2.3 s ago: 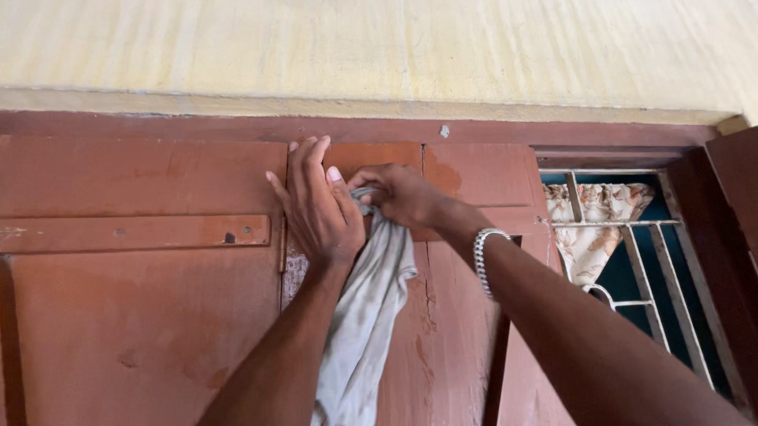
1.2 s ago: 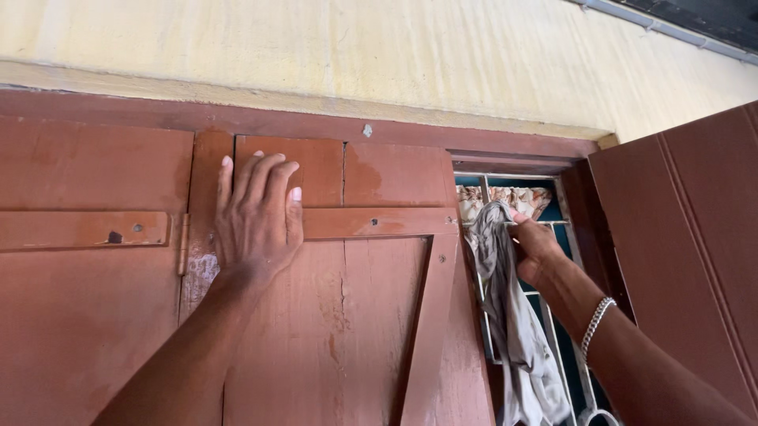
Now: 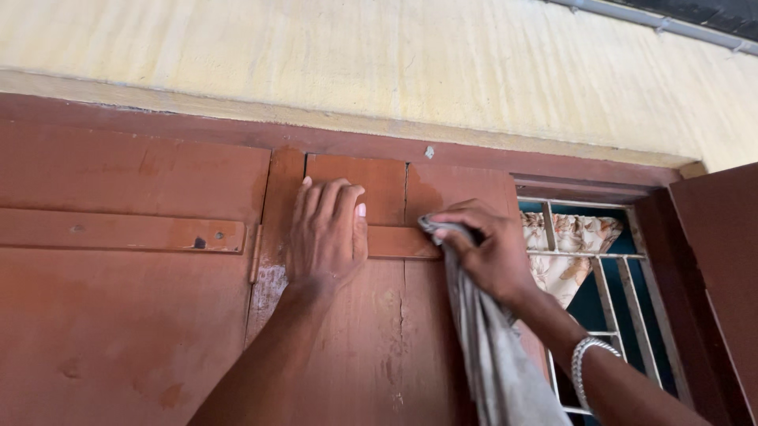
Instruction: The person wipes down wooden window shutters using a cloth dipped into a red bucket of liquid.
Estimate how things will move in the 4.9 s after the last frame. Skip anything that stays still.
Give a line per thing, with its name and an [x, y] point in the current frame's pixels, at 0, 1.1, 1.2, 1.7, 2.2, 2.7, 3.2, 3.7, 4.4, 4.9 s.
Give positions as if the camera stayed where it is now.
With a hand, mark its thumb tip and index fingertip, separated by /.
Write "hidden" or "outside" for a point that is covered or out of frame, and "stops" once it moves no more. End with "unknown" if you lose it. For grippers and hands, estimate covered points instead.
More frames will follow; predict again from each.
grey cleaning cloth: [495, 343] [561, 410] outside outside [555, 420] [594, 353] [397, 306] [421, 308] [521, 308] [434, 312]
left hand: [360, 211]/[358, 190] [310, 335]/[300, 265] [306, 338]/[297, 270] [293, 339]/[285, 278] [291, 338]/[285, 278] [377, 254]/[372, 199] [378, 188]/[346, 144] [384, 188]/[352, 147] [385, 188]/[354, 148] [378, 189]/[350, 149]
right hand: [436, 234]/[430, 225] [474, 244]/[478, 237] [443, 249]/[444, 240] [325, 270]/[315, 258] [498, 255]/[490, 245] [531, 176]/[522, 166] [411, 159]/[408, 140] [396, 179]/[391, 160] [476, 174]/[466, 171] [400, 165]/[394, 156]

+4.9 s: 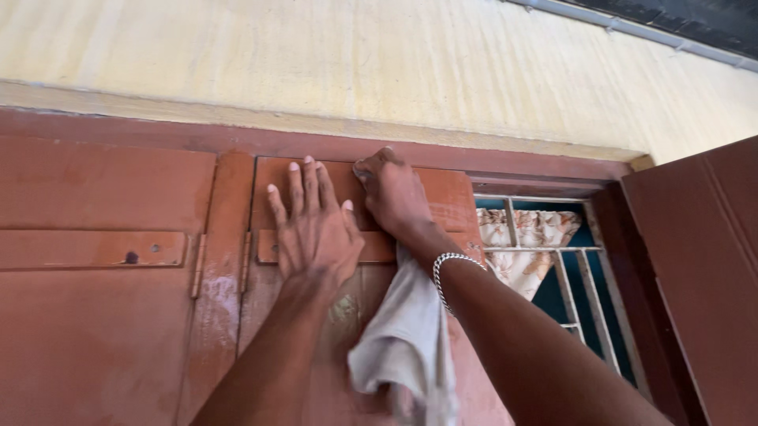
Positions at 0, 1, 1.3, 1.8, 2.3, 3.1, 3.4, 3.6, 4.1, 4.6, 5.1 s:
grey cleaning cloth: [409, 325] [489, 337] [421, 361] [495, 353] [515, 350] [499, 292] [479, 305] [475, 302] [477, 331] [458, 357] [335, 401]
left hand: [347, 204]/[317, 163] [344, 205]/[314, 167] [342, 208]/[315, 171] [336, 209]/[309, 174] [337, 212]/[311, 175] [398, 205]/[372, 166] [400, 204]/[378, 168] [401, 209]/[380, 167] [311, 225]/[296, 177] [212, 301]/[235, 231] outside/[182, 329]
right hand: [368, 178]/[362, 169] [430, 206]/[422, 195] [379, 229]/[361, 221] [458, 224]/[445, 217] [468, 215]/[462, 204] [475, 164]/[471, 157] [445, 181]/[436, 172] [439, 188]/[432, 179] [424, 214]/[414, 210] [419, 219]/[405, 213] [313, 227]/[279, 221]

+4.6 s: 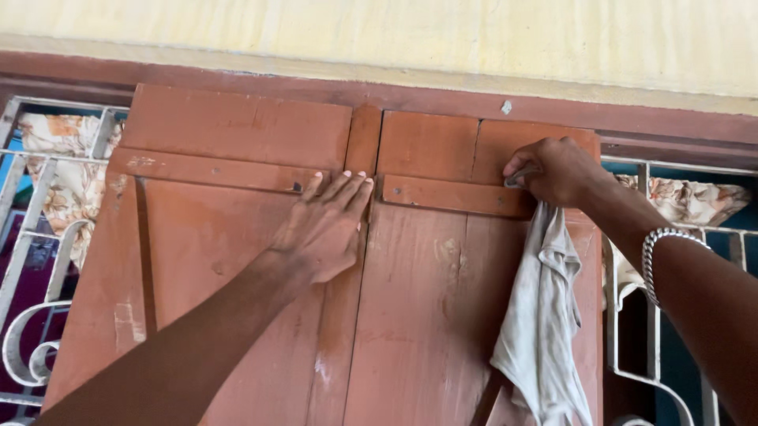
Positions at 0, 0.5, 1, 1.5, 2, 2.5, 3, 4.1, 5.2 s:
grey cleaning cloth: [542, 314] [428, 322] [415, 344] outside outside outside outside outside outside
left hand: [346, 228]/[365, 175] [297, 313]/[334, 242] [303, 264]/[308, 205] outside outside outside outside outside outside
right hand: [525, 181]/[511, 175] [425, 178]/[396, 171] [453, 225]/[444, 197] outside outside outside outside outside outside

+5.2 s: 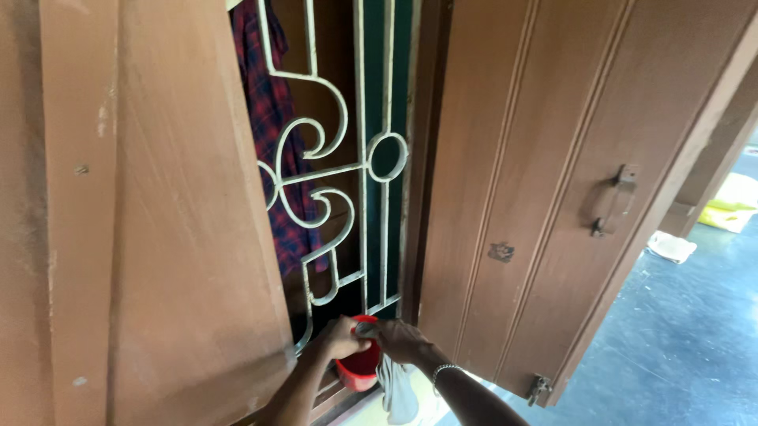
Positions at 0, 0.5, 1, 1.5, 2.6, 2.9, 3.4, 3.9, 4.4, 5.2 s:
grey cleaning cloth: [394, 381] [396, 384] [387, 391] [388, 364] [228, 76] outside outside outside outside outside
left hand: [367, 345]/[365, 333] [354, 335]/[353, 329] [350, 337]/[355, 329] [366, 312]/[368, 312] outside unknown
right hand: [377, 331]/[375, 329] [370, 341]/[368, 331] [364, 323]/[364, 329] [375, 336]/[371, 325] outside outside outside outside outside outside

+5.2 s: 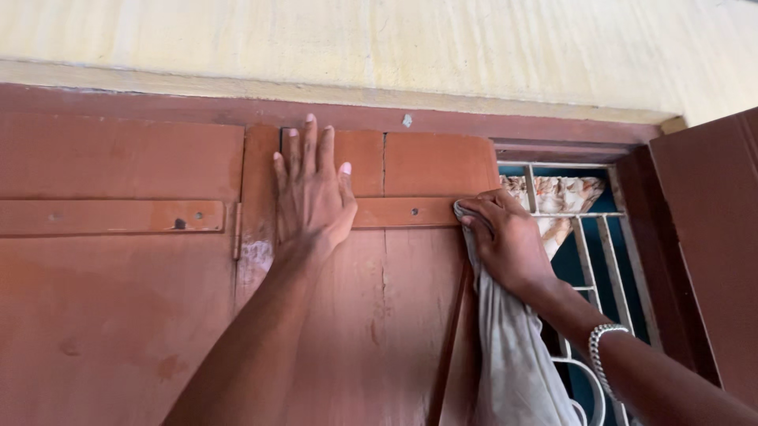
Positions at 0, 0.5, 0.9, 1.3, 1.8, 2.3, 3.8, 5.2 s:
grey cleaning cloth: [515, 343] [451, 408] outside outside outside outside outside [246, 342]
brown wooden window shutter: [388, 284] [388, 284] [388, 284] [391, 404] outside outside outside [23, 305]
left hand: [346, 167]/[323, 126] [354, 203]/[341, 162] [454, 361]/[444, 300] outside/[481, 356] outside unknown
right hand: [466, 219]/[462, 204] [434, 274]/[431, 265] [621, 365]/[611, 355] outside outside outside [289, 375]/[289, 367] [205, 153]/[206, 145]

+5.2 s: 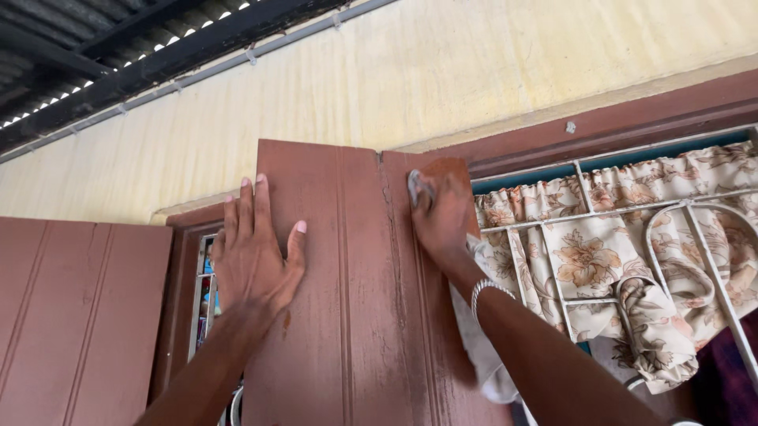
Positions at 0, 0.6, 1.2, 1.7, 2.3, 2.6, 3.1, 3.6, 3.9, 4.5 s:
grey cleaning cloth: [480, 325] [463, 302] [471, 321] [469, 343] [429, 306] [389, 288] [415, 320] [435, 291] [434, 297] [295, 317]
brown wooden window shutter: [365, 290] [357, 280] [345, 294] [338, 293] [342, 289] [333, 295] [348, 289] [342, 291] [339, 281] [349, 264]
left hand: [301, 225]/[258, 177] [284, 226]/[251, 179] [280, 224]/[241, 186] [280, 230]/[238, 192] [276, 229]/[229, 197] [279, 228]/[236, 201] [271, 227]/[234, 206] [257, 225]/[237, 209] [252, 221]/[240, 206] [239, 229]/[237, 210]
right hand: [429, 193]/[429, 188] [426, 162]/[429, 154] [441, 195]/[437, 182] [441, 222]/[444, 207] [375, 175]/[378, 168] [374, 151]/[378, 145] [382, 185]/[385, 179] [409, 159]/[414, 159] [378, 162]/[384, 159] [249, 155]/[253, 150]

